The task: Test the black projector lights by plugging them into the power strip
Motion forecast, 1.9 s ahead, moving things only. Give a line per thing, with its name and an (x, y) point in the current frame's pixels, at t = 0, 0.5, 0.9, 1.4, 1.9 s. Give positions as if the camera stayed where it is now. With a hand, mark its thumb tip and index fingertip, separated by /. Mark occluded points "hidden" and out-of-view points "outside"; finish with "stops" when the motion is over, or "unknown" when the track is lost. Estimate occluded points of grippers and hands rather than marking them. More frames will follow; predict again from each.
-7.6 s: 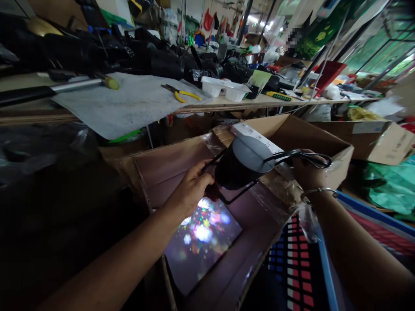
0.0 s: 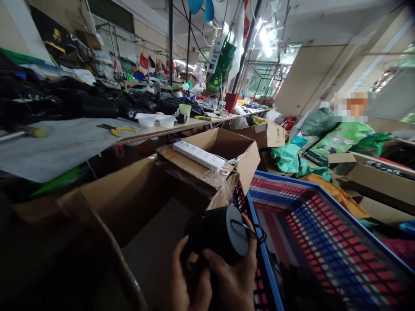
black projector light with cord: (219, 235) (202, 219) (173, 197) (179, 183) (177, 179)
left hand: (200, 258)/(188, 238) (192, 230)/(178, 221) (152, 208)/(143, 199) (162, 185)/(160, 185) (164, 190)/(163, 185)
right hand: (206, 248)/(241, 216) (226, 261)/(237, 234) (240, 204)/(235, 200) (217, 151)/(215, 153) (215, 158)/(213, 157)

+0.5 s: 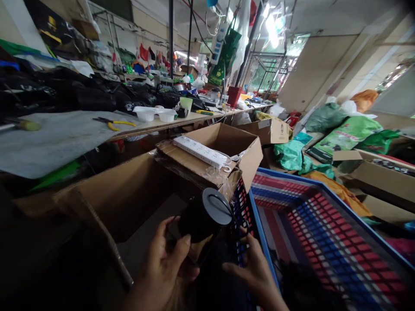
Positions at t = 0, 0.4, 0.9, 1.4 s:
black projector light with cord: (203, 218) (173, 195) (179, 180) (178, 175)
left hand: (193, 232)/(178, 220) (149, 208)/(141, 197) (162, 182)/(160, 182) (163, 188)/(163, 182)
right hand: (228, 261)/(240, 233) (243, 202)/(238, 199) (219, 147)/(217, 149) (217, 155)/(215, 153)

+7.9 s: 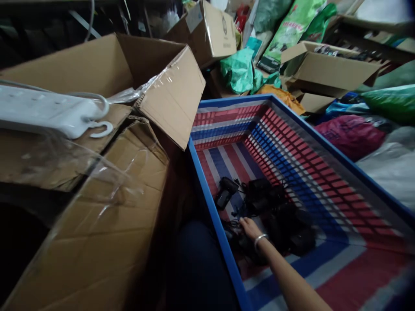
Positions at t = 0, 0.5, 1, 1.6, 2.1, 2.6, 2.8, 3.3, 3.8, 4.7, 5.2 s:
black projector light with cord: (244, 243) outside hidden hidden hidden outside outside outside outside outside outside

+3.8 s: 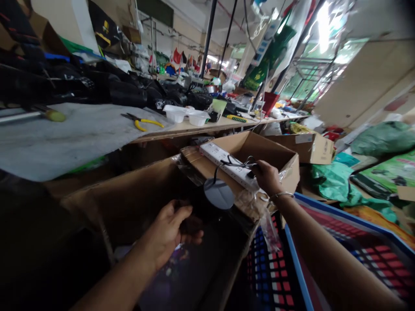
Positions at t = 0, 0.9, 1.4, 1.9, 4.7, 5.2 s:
black projector light with cord: (213, 202) (219, 195) (220, 205) (213, 232) hidden hidden
left hand: (194, 208)/(191, 208) (193, 204)/(193, 206) (193, 210)/(193, 212) (203, 249)/(193, 227) unknown
right hand: (252, 168)/(256, 173) (249, 170)/(251, 172) (249, 165)/(251, 168) (263, 254)/(257, 224) unknown

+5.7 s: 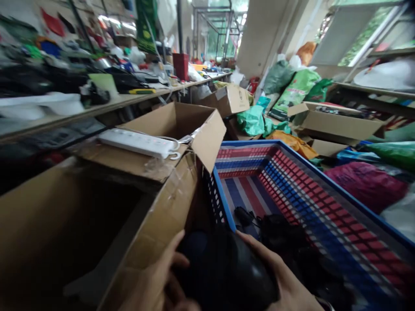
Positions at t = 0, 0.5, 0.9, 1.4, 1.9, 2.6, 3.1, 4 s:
black projector light with cord: (239, 270) outside (150, 278) (159, 263) (96, 231) (84, 193) (109, 181) (101, 179)
right hand: outside/(244, 237) (182, 308)/(188, 252) (157, 284)/(178, 239) outside/(223, 278) (196, 231)/(204, 232) (150, 130)/(154, 137) (155, 140)/(160, 141) (155, 139)/(158, 140)

